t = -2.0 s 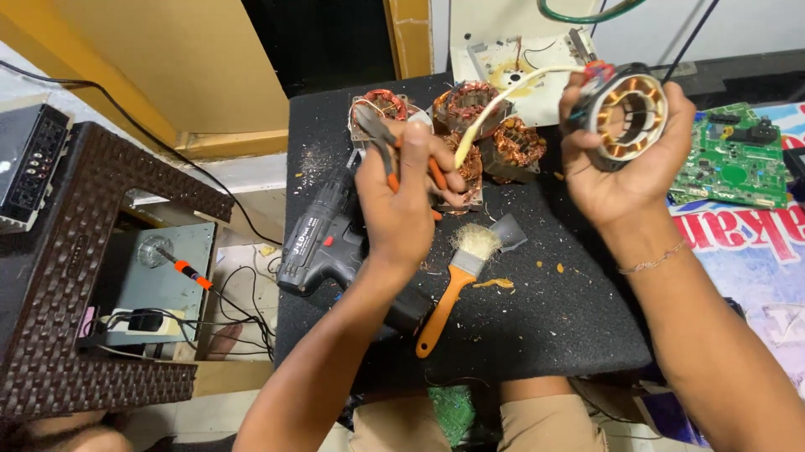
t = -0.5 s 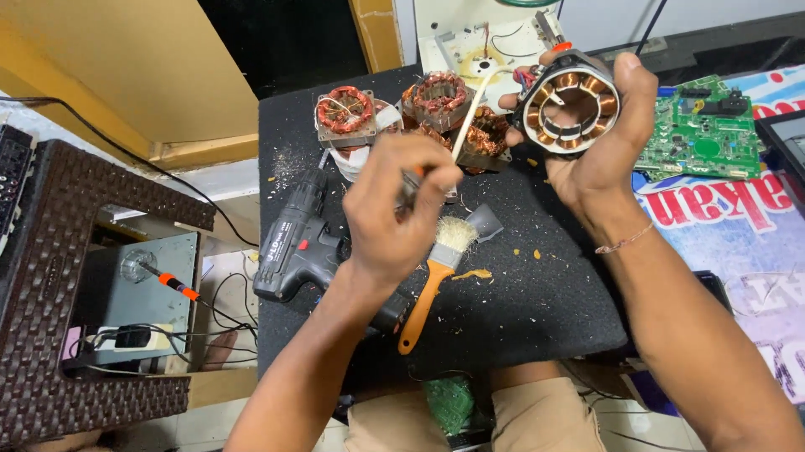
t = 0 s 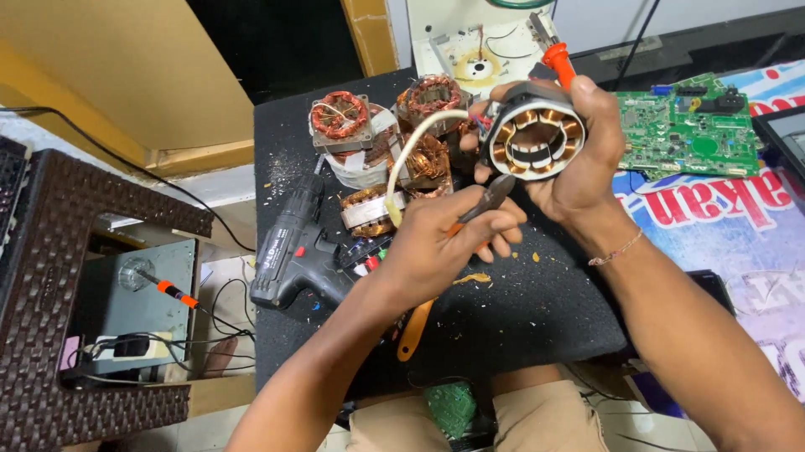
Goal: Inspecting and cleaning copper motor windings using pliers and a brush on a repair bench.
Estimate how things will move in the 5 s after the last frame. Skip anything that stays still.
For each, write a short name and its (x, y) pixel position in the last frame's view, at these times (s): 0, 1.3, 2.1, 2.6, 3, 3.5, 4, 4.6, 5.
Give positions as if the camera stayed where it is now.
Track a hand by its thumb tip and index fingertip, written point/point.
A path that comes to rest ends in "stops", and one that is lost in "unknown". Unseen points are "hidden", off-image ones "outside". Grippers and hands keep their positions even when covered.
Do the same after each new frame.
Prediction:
round metal motor stator with copper coils and cream cable: (535, 133) (509, 156) (500, 157) (505, 152) (505, 153) (483, 165) (502, 153) (501, 154) (506, 149)
left hand: (507, 218)/(518, 220) (496, 189)/(484, 242) (495, 193)/(508, 232) (484, 188)/(503, 229) (478, 184)/(484, 239) (496, 195)/(491, 245) (481, 188)/(497, 228) (479, 187)/(485, 232) (481, 189)/(488, 227)
right hand: (585, 84)/(492, 87) (540, 110)/(466, 112) (535, 103)/(461, 113) (544, 99)/(467, 108) (540, 101)/(468, 109) (516, 112)/(449, 127) (537, 102)/(466, 112) (534, 100)/(462, 111) (543, 95)/(472, 104)

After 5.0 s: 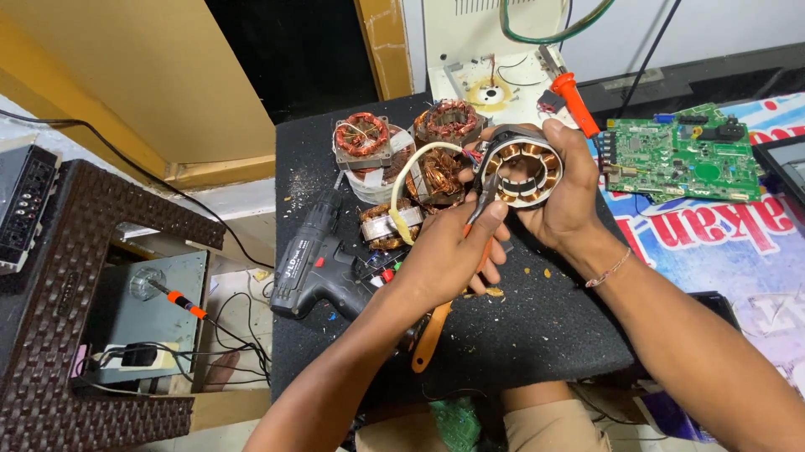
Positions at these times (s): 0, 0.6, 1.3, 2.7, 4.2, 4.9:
orange-handled cutting pliers: (479, 217) (479, 217) (483, 216) (493, 217) (480, 238) (480, 236)
left hand: (496, 206)/(502, 242) (492, 205)/(502, 241) (493, 204)/(508, 247) (507, 218)/(500, 263) (486, 199)/(508, 256) (485, 200)/(503, 254)
right hand: (557, 120)/(488, 126) (553, 120)/(486, 131) (547, 123)/(480, 138) (549, 123)/(485, 138) (526, 171)/(478, 149) (527, 170)/(480, 149)

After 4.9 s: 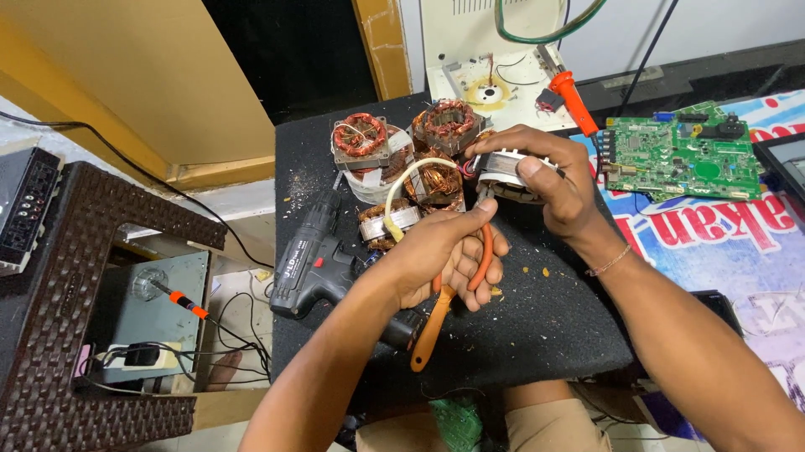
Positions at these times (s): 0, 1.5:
orange-handled cutting pliers: (477, 235) (476, 218)
left hand: (482, 199)/(501, 253) (495, 223)/(487, 261)

